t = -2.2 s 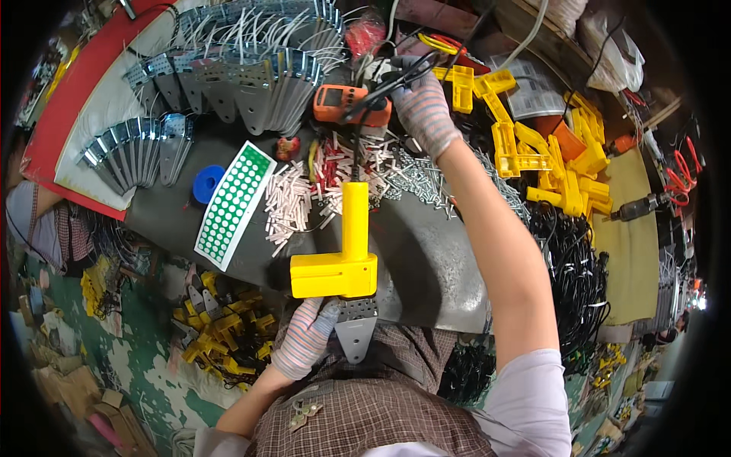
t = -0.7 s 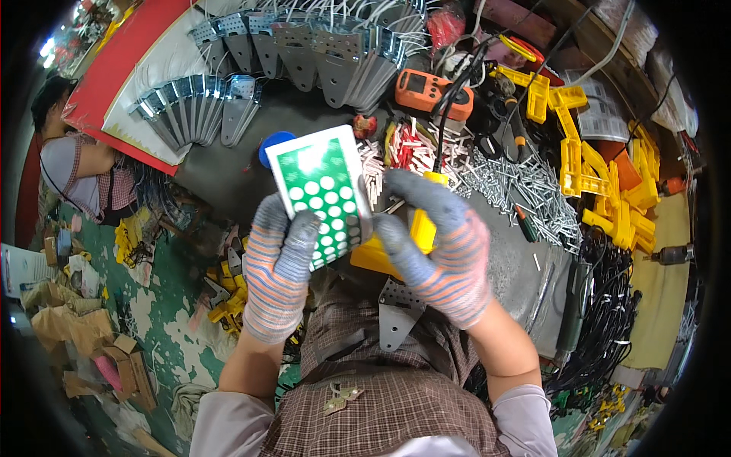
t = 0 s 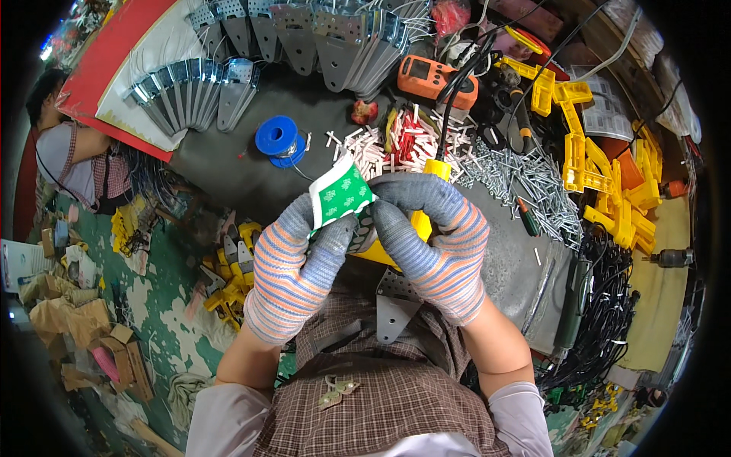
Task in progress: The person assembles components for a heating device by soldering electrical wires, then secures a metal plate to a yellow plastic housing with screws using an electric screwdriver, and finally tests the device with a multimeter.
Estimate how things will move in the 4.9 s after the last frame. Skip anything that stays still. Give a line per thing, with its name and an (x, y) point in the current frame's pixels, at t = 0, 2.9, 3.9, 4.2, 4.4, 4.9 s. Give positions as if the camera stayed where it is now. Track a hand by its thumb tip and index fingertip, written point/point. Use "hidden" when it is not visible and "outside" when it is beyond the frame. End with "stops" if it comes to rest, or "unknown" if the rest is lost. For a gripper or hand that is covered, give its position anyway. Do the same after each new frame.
green dot sticker sheet: (342, 197) (320, 179) stops
metal heating plate with white wires: hidden hidden (236, 120) (350, 212) (430, 274) (437, 280)
left hand: (345, 226)/(347, 190) (236, 304)/(249, 294) (242, 148)/(218, 132) (329, 249)/(326, 221) (408, 300)/(413, 270) (471, 298)/(478, 284)
right hand: (378, 218)/(379, 201) (602, 219)/(611, 204) (512, 292)/(515, 285) (514, 289)/(517, 284) (508, 295)/(511, 291) (515, 309)/(518, 303)

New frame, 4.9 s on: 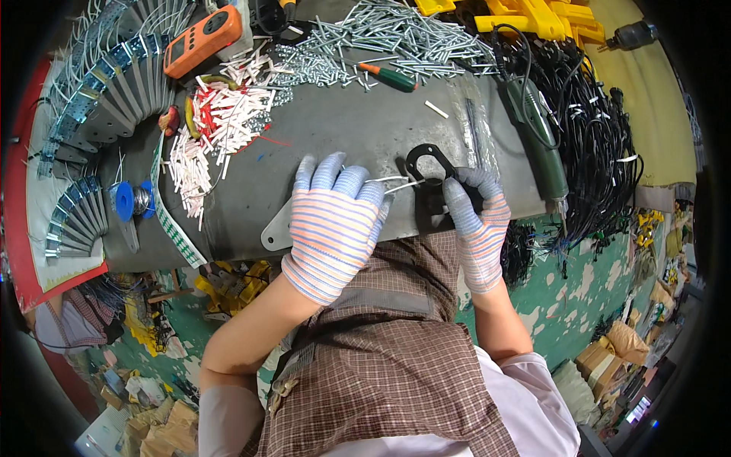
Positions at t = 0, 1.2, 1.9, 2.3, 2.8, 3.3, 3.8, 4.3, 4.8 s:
black ring gasket: (428, 166) (357, 203) (344, 206) (342, 208) (357, 196) hidden hidden hidden hidden
yellow plastic housing half: hidden (577, 20) (577, 20) (573, 22) outside (287, 66) (269, 105) (356, 120) (275, 122)
left hand: (379, 206)/(375, 187) (368, 238)/(346, 171) (355, 232)/(334, 178) (354, 234)/(335, 179) (373, 236)/(344, 163) (252, 168)/(242, 115) (262, 175)/(236, 139) (308, 186)/(290, 146) (252, 203)/(221, 170)
right hand: (448, 186)/(452, 175) (367, 226)/(365, 199) (380, 228)/(366, 200) (559, 37)/(567, 38) (584, 11)/(598, 10) (406, 86)/(381, 43) (396, 34)/(398, 21) (410, 149)/(411, 112) (371, 69)/(369, 49)

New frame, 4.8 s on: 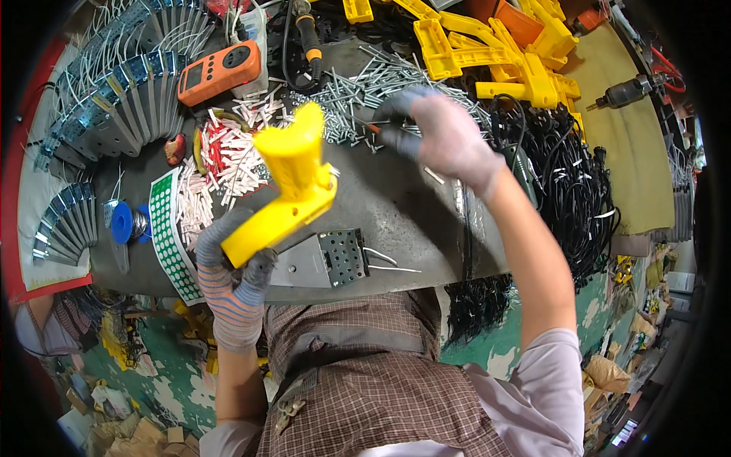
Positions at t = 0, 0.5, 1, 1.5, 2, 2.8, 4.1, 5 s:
yellow plastic housing half: (297, 189) (317, 186) (354, 193) (377, 215) (403, 226) (394, 235) (397, 232) (392, 229)
green electric screwdriver: (523, 202) (523, 202) (523, 202) (523, 202) (523, 202) (524, 193) (601, 267) (597, 256)
left hand: (264, 255)/(236, 220) (295, 246)/(264, 207) (332, 253)/(299, 206) (336, 249)/(309, 184) (380, 286)/(352, 220) (367, 279)/(354, 229) (366, 277)/(348, 226) (358, 272)/(342, 223)
right hand: (381, 136)/(381, 115) (383, 189)/(383, 163) (371, 225)/(381, 207) (404, 243)/(374, 207) (415, 253)/(419, 221) (515, 235)/(520, 225) (624, 259)/(631, 235) (617, 269)/(619, 254)

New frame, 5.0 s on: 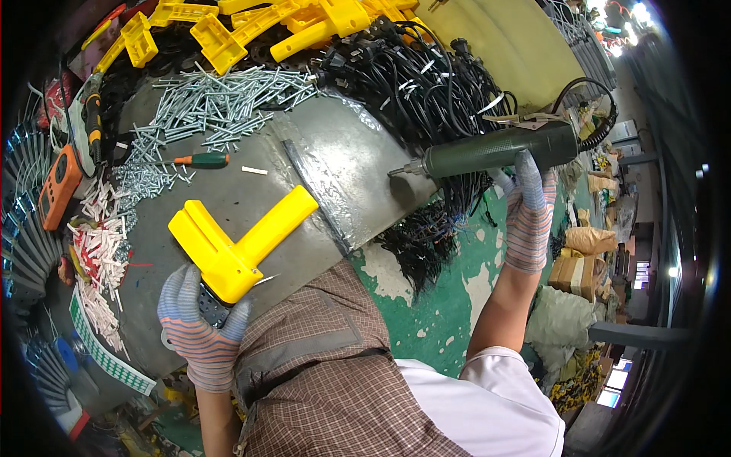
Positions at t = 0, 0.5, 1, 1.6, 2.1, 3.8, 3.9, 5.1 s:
yellow plastic housing half: (232, 251) (237, 253) (236, 251) (238, 250) (243, 245) (247, 251) (246, 250) (250, 255)
green electric screwdriver: (497, 151) (502, 164) (385, 180) (375, 181) (400, 181) (364, 162) (363, 162) (370, 163)
left hand: (241, 301)/(194, 268) (249, 304)/(200, 267) (248, 300)/(199, 263) (248, 302)/(199, 264) (253, 301)/(207, 261) (255, 308)/(206, 261) (256, 308)/(205, 259) (157, 197)/(150, 190)
right hand: (528, 154)/(525, 136) (550, 145)/(521, 107) (447, 127)/(401, 109) (440, 128)/(391, 115) (463, 131)/(414, 110) (419, 106)/(381, 100) (419, 107)/(379, 100) (423, 112)/(375, 100)

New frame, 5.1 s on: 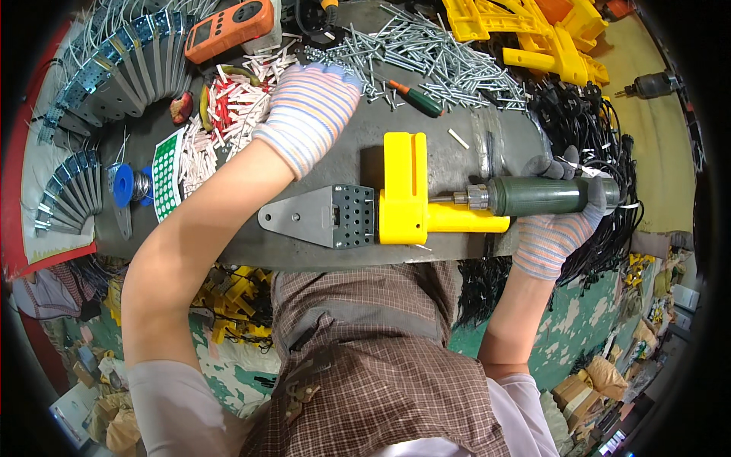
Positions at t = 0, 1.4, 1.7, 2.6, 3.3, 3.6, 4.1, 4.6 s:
green electric screwdriver: (548, 195) (546, 200) (545, 200) (550, 238) stops
left hand: (338, 99)/(333, 89) (358, 213)/(353, 201) (357, 213)/(354, 197) (361, 242)/(353, 220) (306, 128)/(310, 109) (308, 115)/(306, 100) (339, 203)/(330, 188) (359, 243)/(347, 234)
right hand: (601, 184)/(572, 150) (607, 194)/(583, 168) (605, 193)/(581, 167) (614, 236)/(590, 191) (605, 231)/(582, 188) (605, 227)/(581, 185) (606, 228)/(580, 185) (608, 229)/(585, 193)

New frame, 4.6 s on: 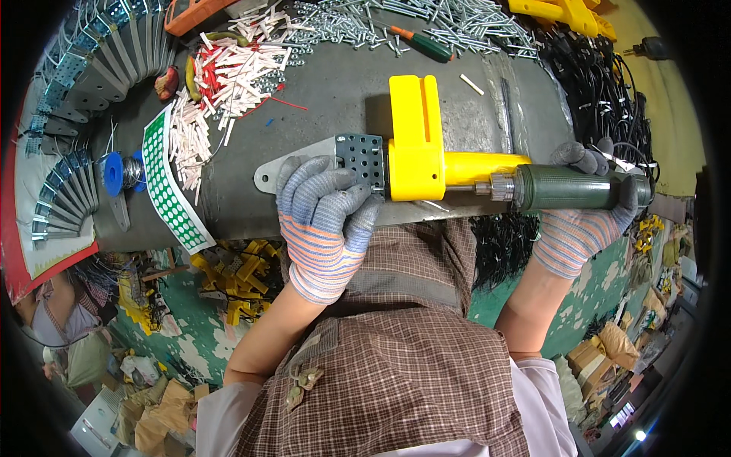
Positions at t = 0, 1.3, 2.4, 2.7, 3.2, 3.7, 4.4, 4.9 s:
metal heating plate with white wires: (333, 166) (332, 163) (311, 163) (308, 165) (342, 169) (319, 176) (290, 174) (290, 174)
yellow plastic housing half: (428, 158) (428, 158) (410, 169) (410, 168) (404, 151) (399, 149) stops
green electric screwdriver: (574, 189) (573, 192) (568, 111) stops
black power cord: hidden hidden hidden hidden hidden (637, 193) hidden (537, 165)
left hand: (374, 203)/(360, 192) (372, 200)/(371, 179) (365, 146)/(359, 121) (393, 190)/(397, 168) (359, 219)/(340, 165) (349, 210)/(306, 136) (411, 309)/(434, 249) (384, 169)/(407, 173)
right hand: (634, 185)/(608, 147) (637, 191)/(610, 149) (474, 145)/(478, 127) (419, 138)/(415, 118) (561, 129)/(571, 119) (639, 185)/(644, 196) unknown

